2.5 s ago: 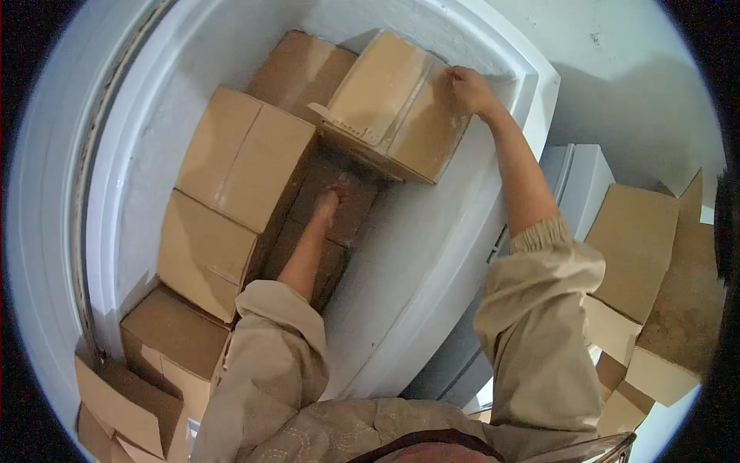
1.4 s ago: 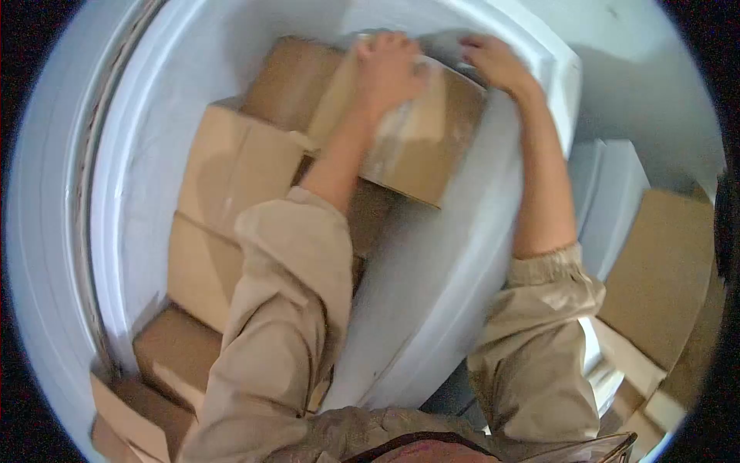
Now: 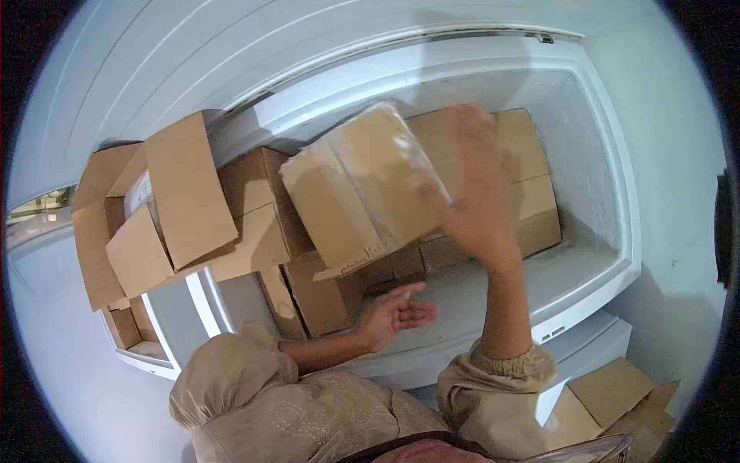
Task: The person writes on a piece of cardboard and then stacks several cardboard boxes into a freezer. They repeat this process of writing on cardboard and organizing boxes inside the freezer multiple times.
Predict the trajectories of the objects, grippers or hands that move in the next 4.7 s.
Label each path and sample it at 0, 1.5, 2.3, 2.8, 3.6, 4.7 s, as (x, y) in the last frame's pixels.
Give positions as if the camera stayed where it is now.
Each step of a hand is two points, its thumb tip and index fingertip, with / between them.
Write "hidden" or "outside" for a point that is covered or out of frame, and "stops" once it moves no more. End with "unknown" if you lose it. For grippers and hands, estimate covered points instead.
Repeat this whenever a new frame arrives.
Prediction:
left hand: (408, 300)/(420, 298) (526, 255)/(530, 250) (545, 234)/(550, 220) (498, 240)/(502, 220) (505, 248)/(504, 235) (510, 189)/(510, 176)
right hand: (422, 184)/(450, 119) (606, 225)/(606, 220) (592, 212)/(595, 210) (589, 211)/(592, 210) (585, 215)/(586, 214) (584, 215)/(583, 220)

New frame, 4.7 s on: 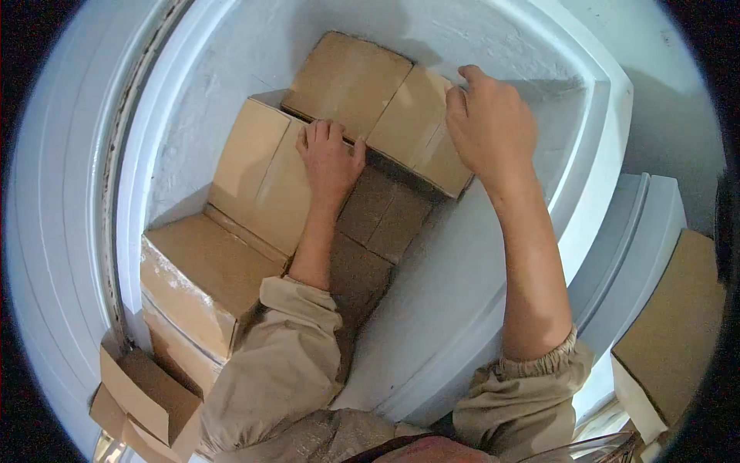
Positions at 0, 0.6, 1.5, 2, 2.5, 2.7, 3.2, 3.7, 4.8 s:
pen: hidden hidden (532, 458) outside outside outside outside stops
left hand: (355, 141)/(340, 130) (374, 432)/(372, 425) outside/(515, 461) outside outside outside outside stops
right hand: (452, 87)/(463, 93) (332, 305)/(339, 301) outside outside outside stops

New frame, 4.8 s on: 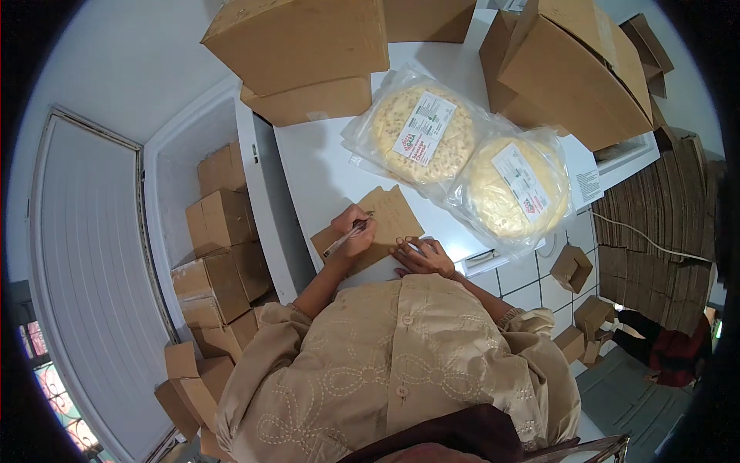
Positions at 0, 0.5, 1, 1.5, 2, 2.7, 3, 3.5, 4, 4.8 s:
left hand: (369, 218)/(361, 219) (371, 218)/(361, 221) (366, 220)/(361, 222) (369, 224)/(363, 228) (371, 228)/(364, 229) (375, 230)/(367, 232) stops

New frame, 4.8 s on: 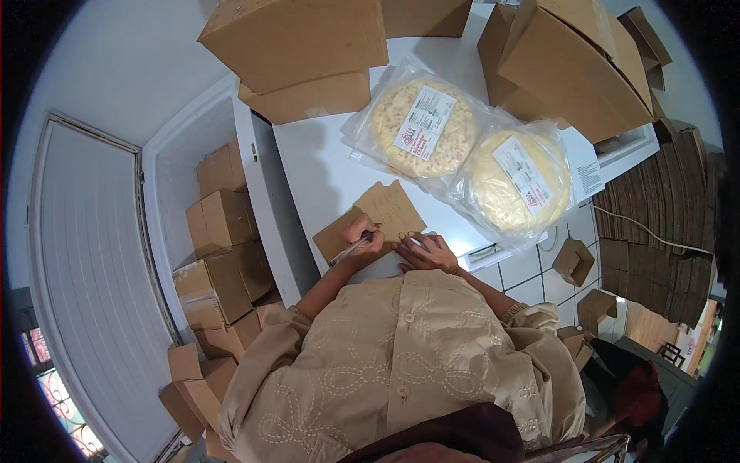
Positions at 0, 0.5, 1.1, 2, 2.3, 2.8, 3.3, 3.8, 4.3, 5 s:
pen: (354, 244) (336, 227) (326, 224) (347, 234) (346, 234) (346, 235) (346, 235) (346, 236) (344, 236) (350, 181)
left hand: (376, 229)/(371, 230) (366, 218)/(362, 220) (349, 208)/(348, 204) (364, 212)/(359, 212) (364, 214)/(358, 214) (364, 215)/(359, 215) (365, 216)/(358, 217) (364, 217)/(358, 219) (365, 224)/(358, 225) (350, 186)/(337, 180)

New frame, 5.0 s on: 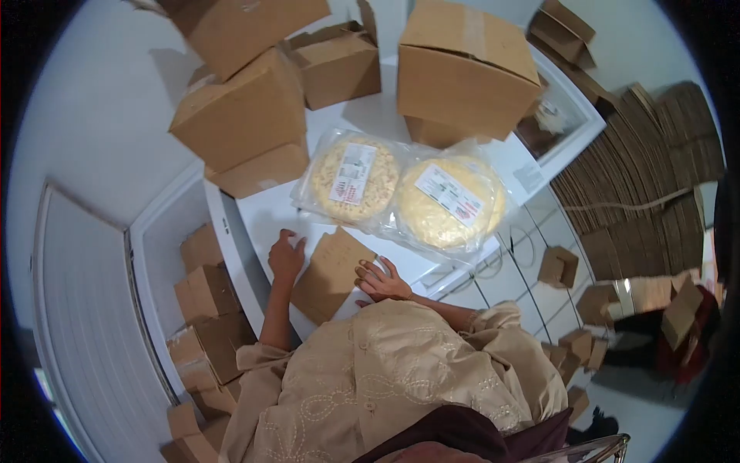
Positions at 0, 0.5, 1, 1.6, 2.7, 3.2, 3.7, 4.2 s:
pen: (303, 237) (300, 237) (300, 237) (300, 237) (300, 237) (300, 237) (295, 276) (315, 295)
left hand: (303, 241)/(291, 238) (282, 275)/(270, 273) (284, 363)/(273, 361) (281, 361)/(270, 359) (294, 383)/(287, 380) (305, 260)/(290, 261) (316, 268)/(317, 267) (330, 271)/(325, 272)
right hand: (359, 303)/(361, 281) (360, 299)/(358, 280) (360, 295)/(353, 274) (331, 300)/(318, 282) (325, 298)/(316, 278) (357, 285)/(355, 271) stops

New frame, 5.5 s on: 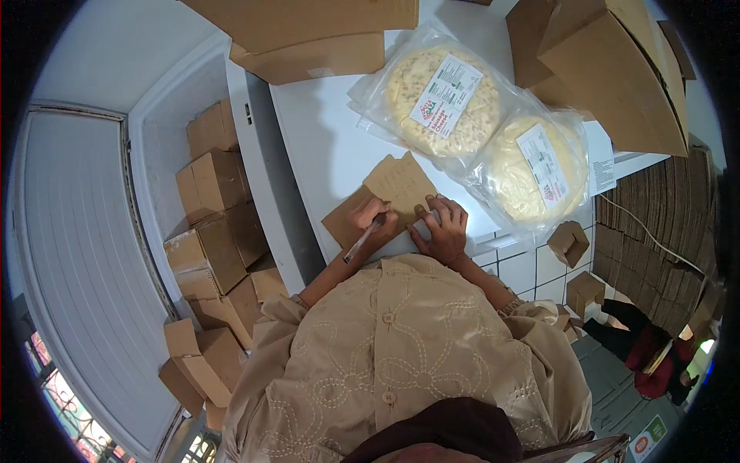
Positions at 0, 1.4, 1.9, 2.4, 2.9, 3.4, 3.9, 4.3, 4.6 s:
pen: (365, 234) (390, 229) (388, 228) (364, 169) outside (616, 18) (460, 214) (348, 282) (495, 282)
flat piece of cardboard: (387, 200) (381, 199) (382, 198) (404, 218) (450, 263) stops
stained sealed cardboard box: (617, 72) (617, 72) (617, 72) (617, 72) (617, 72) (635, 73) (572, 125) (496, 132) (564, 166)
left hand: (388, 211)/(382, 211) (412, 205)/(408, 203) (412, 207)/(406, 206) (394, 163)/(403, 167) outside (652, 100)/(635, 48) (481, 313)/(523, 123) (435, 344)/(405, 201) (506, 336)/(539, 187)
right hand: (413, 228)/(421, 209) (416, 227)/(421, 209) (414, 229)/(422, 209) (419, 231)/(434, 214) (665, 151)/(663, 146) (648, 125)/(633, 109) (628, 162)/(609, 127) (584, 149)/(560, 113) (611, 190)/(593, 159)

